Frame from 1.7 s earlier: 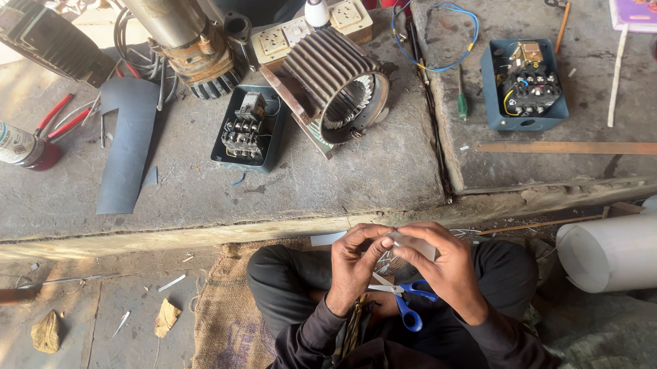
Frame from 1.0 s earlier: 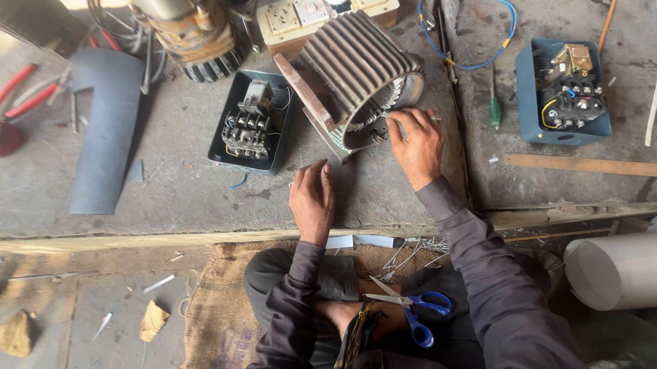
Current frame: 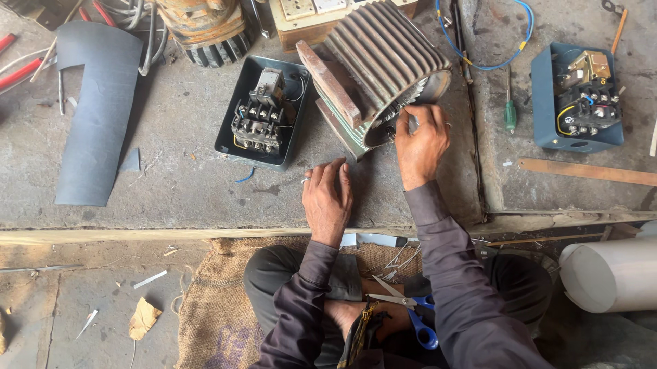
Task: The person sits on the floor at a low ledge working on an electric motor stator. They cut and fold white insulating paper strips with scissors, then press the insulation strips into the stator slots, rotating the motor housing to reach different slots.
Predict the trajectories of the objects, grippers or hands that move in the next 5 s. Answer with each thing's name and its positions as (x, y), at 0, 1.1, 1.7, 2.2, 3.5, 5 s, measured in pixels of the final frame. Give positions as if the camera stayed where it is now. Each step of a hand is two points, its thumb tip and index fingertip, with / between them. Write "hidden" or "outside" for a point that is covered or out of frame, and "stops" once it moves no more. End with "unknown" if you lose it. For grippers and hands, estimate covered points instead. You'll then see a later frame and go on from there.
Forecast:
white insulating paper strip: hidden (407, 160) (406, 178) (413, 184) (444, 273) (469, 182)
long metal ruler: (592, 171) (592, 171) (592, 171) (592, 171) (592, 171) outside
left hand: (345, 168)/(342, 159) (346, 166)/(343, 159) (344, 164)/(341, 158) (344, 168)/(344, 159) (451, 279)/(448, 270) (500, 224)/(496, 186)
right hand: (401, 113)/(408, 108) (435, 152)/(436, 131) (407, 179)/(395, 168) (418, 178)/(417, 174) (445, 275)/(444, 265) (497, 177)/(502, 172)

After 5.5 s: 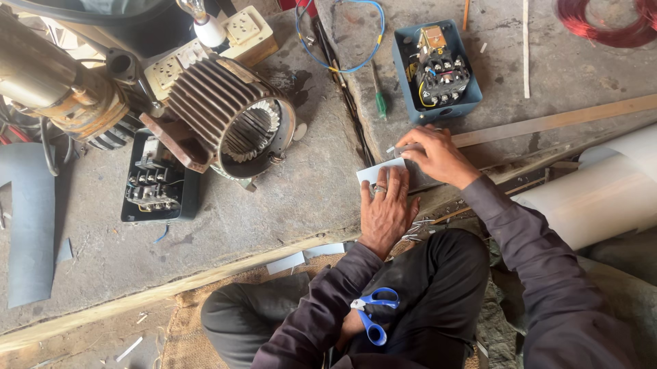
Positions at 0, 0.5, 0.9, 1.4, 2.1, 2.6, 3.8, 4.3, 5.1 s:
white insulating paper strip: (381, 171) (380, 172) (379, 170) (376, 168) (388, 270) (366, 297) (363, 320) (306, 190) (298, 157)
long metal ruler: (549, 122) (539, 127) (544, 125) (556, 120) (473, 139) stops
left hand: (418, 199)/(402, 168) (408, 200)/(397, 166) (401, 200)/(393, 168) (401, 194)/(394, 167) (381, 279)/(375, 264) (355, 303)/(354, 286) (345, 322)/(347, 309) (246, 215)/(243, 204) (239, 199)/(232, 190)
right hand: (404, 153)/(403, 146) (404, 156)/(399, 150) (407, 169)/(401, 163) (406, 160)/(405, 150) (398, 278)/(401, 273) (361, 305)/(364, 283) (351, 322)/(350, 309) (312, 195)/(315, 189) (292, 129)/(294, 127)

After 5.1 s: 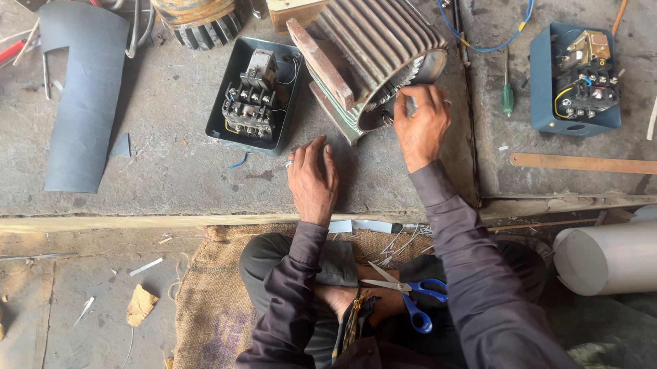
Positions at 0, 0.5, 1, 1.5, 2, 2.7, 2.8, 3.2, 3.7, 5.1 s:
ribbed motor stator housing: (370, 56) (370, 56) (370, 56) (370, 56) (370, 56) (370, 56) (370, 56) (370, 56) (370, 56) (352, 67)
white insulating paper strip: (409, 125) (403, 105) (409, 105) (412, 101) (405, 98) (401, 95) (401, 95) hidden hidden hidden
left hand: (328, 150)/(321, 138) (330, 150)/(323, 138) (332, 150)/(326, 138) (332, 150)/(327, 138) (332, 150)/(326, 138) (330, 151)/(326, 140) (330, 150)/(325, 140) (330, 150)/(324, 140) (297, 120)/(291, 101) (331, 85)/(287, 80)
right hand: (401, 93)/(407, 91) (399, 110)/(406, 88) (403, 114)/(419, 95) (405, 111)/(423, 95) (400, 104)/(412, 95) (388, 132)/(405, 103) (388, 131)/(405, 102) (382, 126)/(397, 94) (383, 125)/(400, 97) (393, 104)/(387, 87)

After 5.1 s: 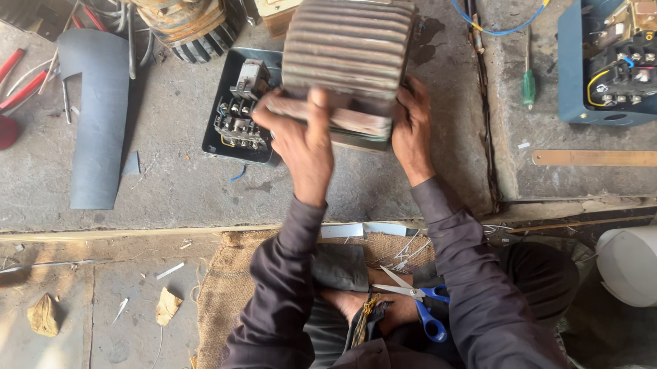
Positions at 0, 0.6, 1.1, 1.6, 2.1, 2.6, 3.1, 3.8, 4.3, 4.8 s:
ribbed motor stator housing: (344, 70) (385, 62) (394, 60) (398, 60) (347, 70) (346, 83) (380, 68) (394, 108) stops
white insulating paper strip: (385, 229) (385, 229) (385, 229) (385, 229) (385, 229) (385, 229) (385, 229) (385, 229) (386, 230) (422, 261)
left hand: (316, 94)/(276, 91) (312, 99)/(320, 75) (321, 95)/(341, 66) (327, 94)/(334, 66) (298, 129)/(303, 96) (323, 143)/(302, 101) (290, 66)/(306, 46) (273, 262)/(283, 242) (311, 291)/(311, 275) (403, 312)/(401, 293)
right hand: (398, 102)/(390, 83) (431, 78)/(426, 52) (465, 78)/(457, 46) (477, 71)/(460, 46) (475, 53)/(446, 19) (444, 21)/(421, 9) (443, 70)/(445, 26) (407, 261)/(412, 236) (391, 223)/(402, 221) (445, 263)/(443, 260)

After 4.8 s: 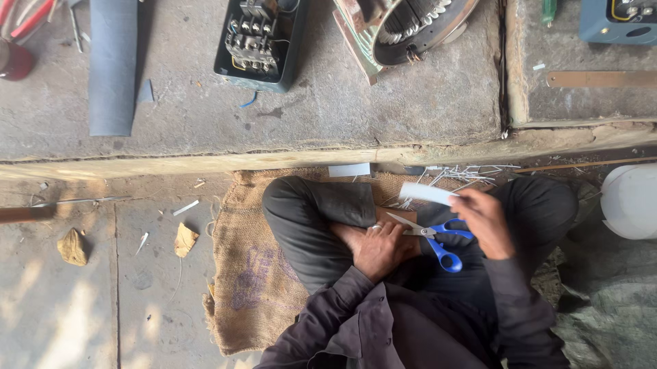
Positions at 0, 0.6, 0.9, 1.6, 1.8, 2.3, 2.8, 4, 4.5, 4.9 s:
blue-handled scissors: (427, 233) (427, 233) (427, 233) (419, 240) (419, 239) (419, 239) (421, 230) (422, 221) (429, 225) (454, 180)
white insulating paper strip: (428, 194) (401, 208) (393, 224) (355, 201) (356, 199) (358, 196) (375, 187) (396, 186) (388, 183) (412, 186)
left hand: (407, 245)/(406, 228) (406, 236)/(399, 230) (393, 229)/(391, 231) (376, 203)/(384, 205) (380, 202)/(384, 204) (374, 201)/(383, 205) (391, 192)/(397, 189) (410, 191)/(415, 187) (404, 191)/(410, 188) (421, 207)/(419, 210)
right hand: (450, 199)/(449, 198) (415, 233)/(408, 234) (407, 237)/(401, 231) (439, 245)/(436, 224) (447, 251)/(431, 223) (437, 261)/(430, 223) (425, 264)/(411, 233) (414, 244)/(416, 213) (418, 245)/(421, 215) (438, 208)/(444, 177)

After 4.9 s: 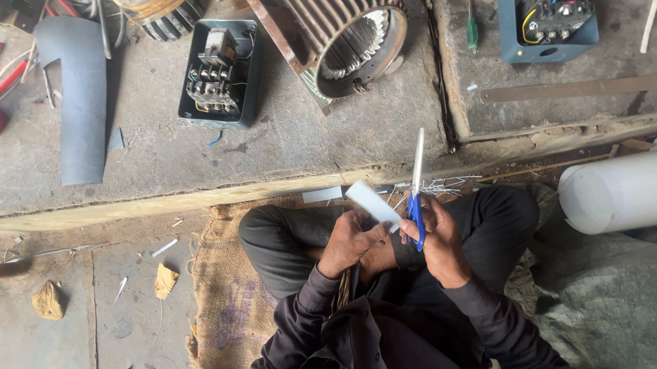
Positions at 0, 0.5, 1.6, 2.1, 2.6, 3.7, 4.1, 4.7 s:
blue-handled scissors: (415, 195) (396, 242) (395, 243) (395, 242) (396, 244) (396, 246) (396, 250) (399, 241)
white insulating paper strip: (374, 205) (374, 186) (382, 190) (382, 189) (381, 189) (382, 201) (380, 199) (387, 207)
left hand: (387, 224)/(387, 227) (375, 209)/(374, 210) (379, 212)/(378, 213) (379, 212)/(379, 215) (379, 213)/(378, 215) (381, 206)/(383, 209) (378, 204)/(380, 206) (387, 212)/(386, 214)
right hand: (403, 223)/(406, 193) (401, 276)/(389, 240) (395, 268)/(387, 237) (392, 264)/(388, 238) (393, 265)/(391, 241) (400, 274)/(387, 246) (400, 285)/(386, 260) (397, 268)/(389, 247)

